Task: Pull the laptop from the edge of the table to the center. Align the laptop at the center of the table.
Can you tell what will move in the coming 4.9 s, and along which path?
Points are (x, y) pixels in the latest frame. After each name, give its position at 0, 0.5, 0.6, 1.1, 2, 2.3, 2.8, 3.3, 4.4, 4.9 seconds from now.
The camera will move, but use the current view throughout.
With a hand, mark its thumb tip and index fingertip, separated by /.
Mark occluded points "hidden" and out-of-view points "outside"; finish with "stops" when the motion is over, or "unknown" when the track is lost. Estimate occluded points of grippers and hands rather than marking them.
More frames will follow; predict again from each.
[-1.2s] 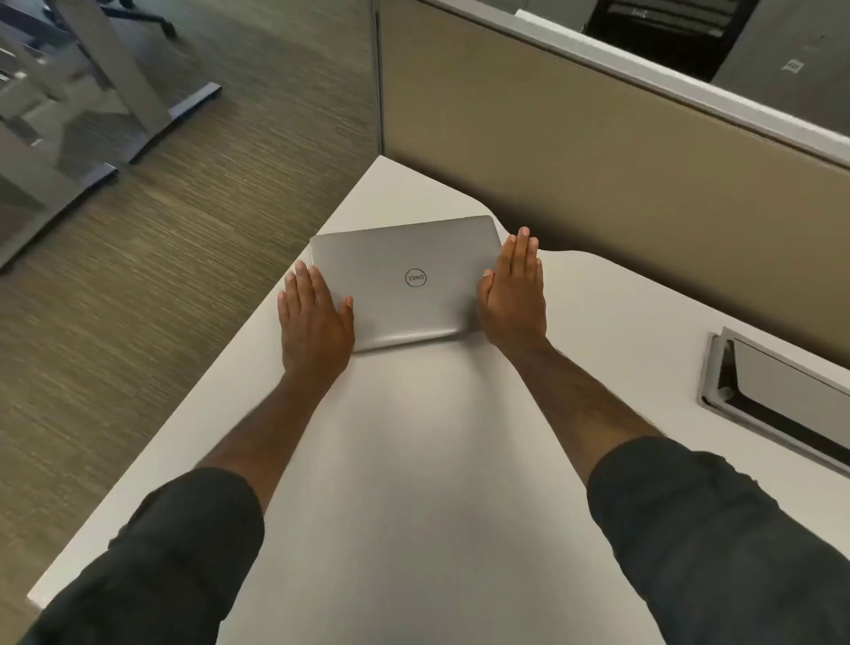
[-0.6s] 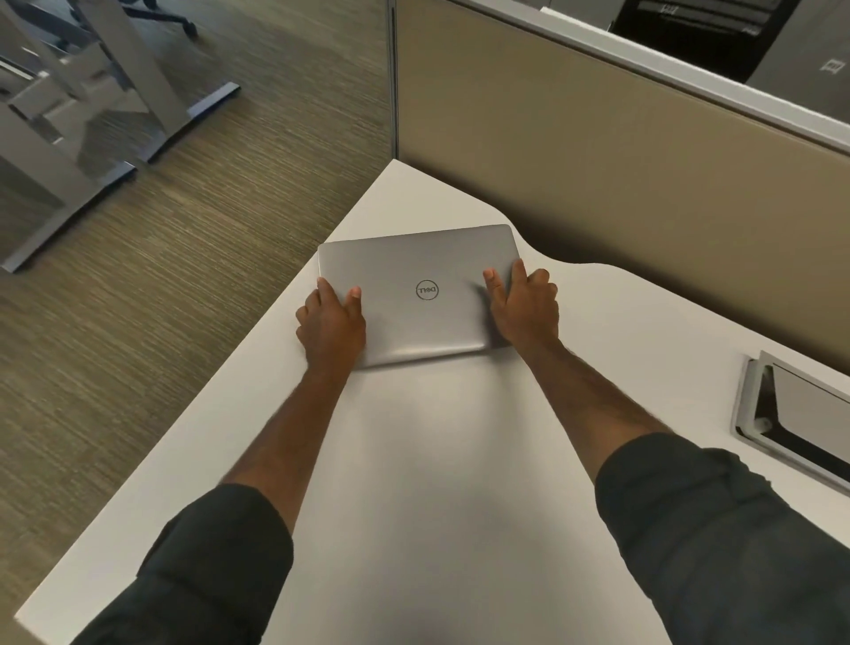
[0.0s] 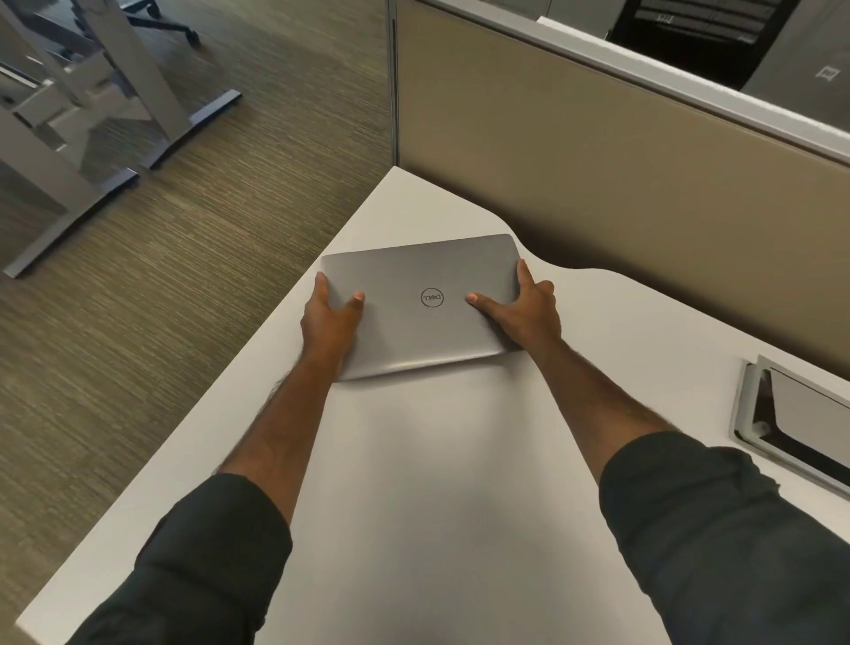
silver Dell laptop: (430, 299) (439, 321) (446, 335) (472, 418) (524, 597) (530, 638) outside outside outside outside
left hand: (357, 293)/(317, 277) (365, 323)/(314, 289) (369, 335)/(315, 299) (384, 421)/(325, 373) (428, 590)/(369, 523) (437, 633)/(376, 561) outside/(391, 607) outside/(390, 616) outside/(389, 608) outside/(428, 618)
right hand: (468, 296)/(521, 263) (483, 321)/(543, 279) (489, 334)/(552, 291) (528, 427)/(602, 370) (591, 629)/(669, 551) outside/(675, 597) outside outside outside outside

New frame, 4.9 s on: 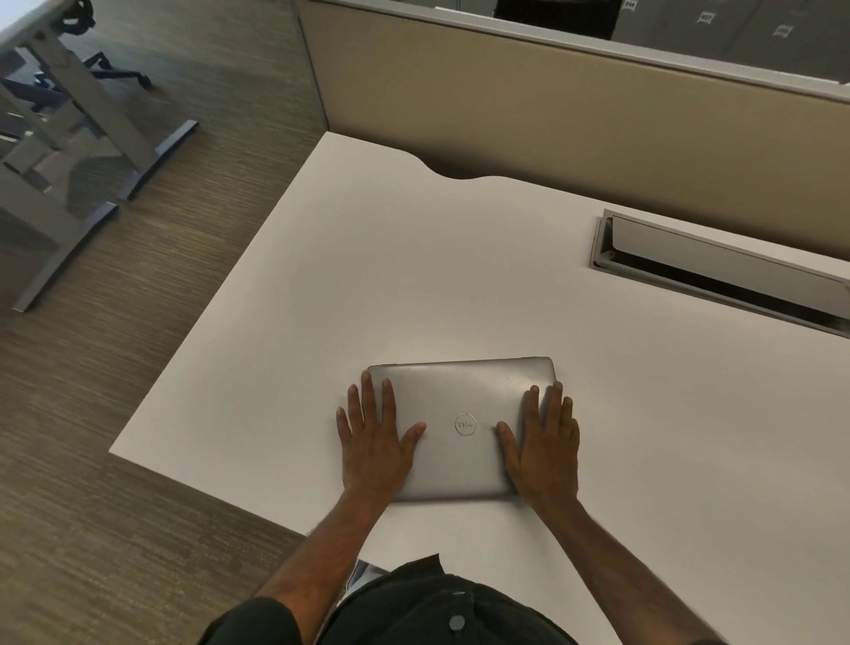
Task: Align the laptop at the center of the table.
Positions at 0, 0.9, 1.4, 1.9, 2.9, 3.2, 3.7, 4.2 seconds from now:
silver Dell laptop: (465, 424) (464, 424) (469, 427) (493, 417) stops
left hand: (417, 422)/(381, 383) (411, 421)/(376, 379) (417, 413)/(389, 362) (442, 392)/(425, 337) (443, 395)/(429, 345) (443, 395)/(429, 345) (442, 397)/(428, 349) (443, 389)/(429, 350)
right hand: (505, 426)/(538, 396) (500, 420)/(543, 393) (509, 427)/(564, 404) (533, 429)/(590, 419) (534, 433)/(587, 422) (538, 433)/(587, 425) (539, 436)/(587, 427) (542, 426)/(576, 407)

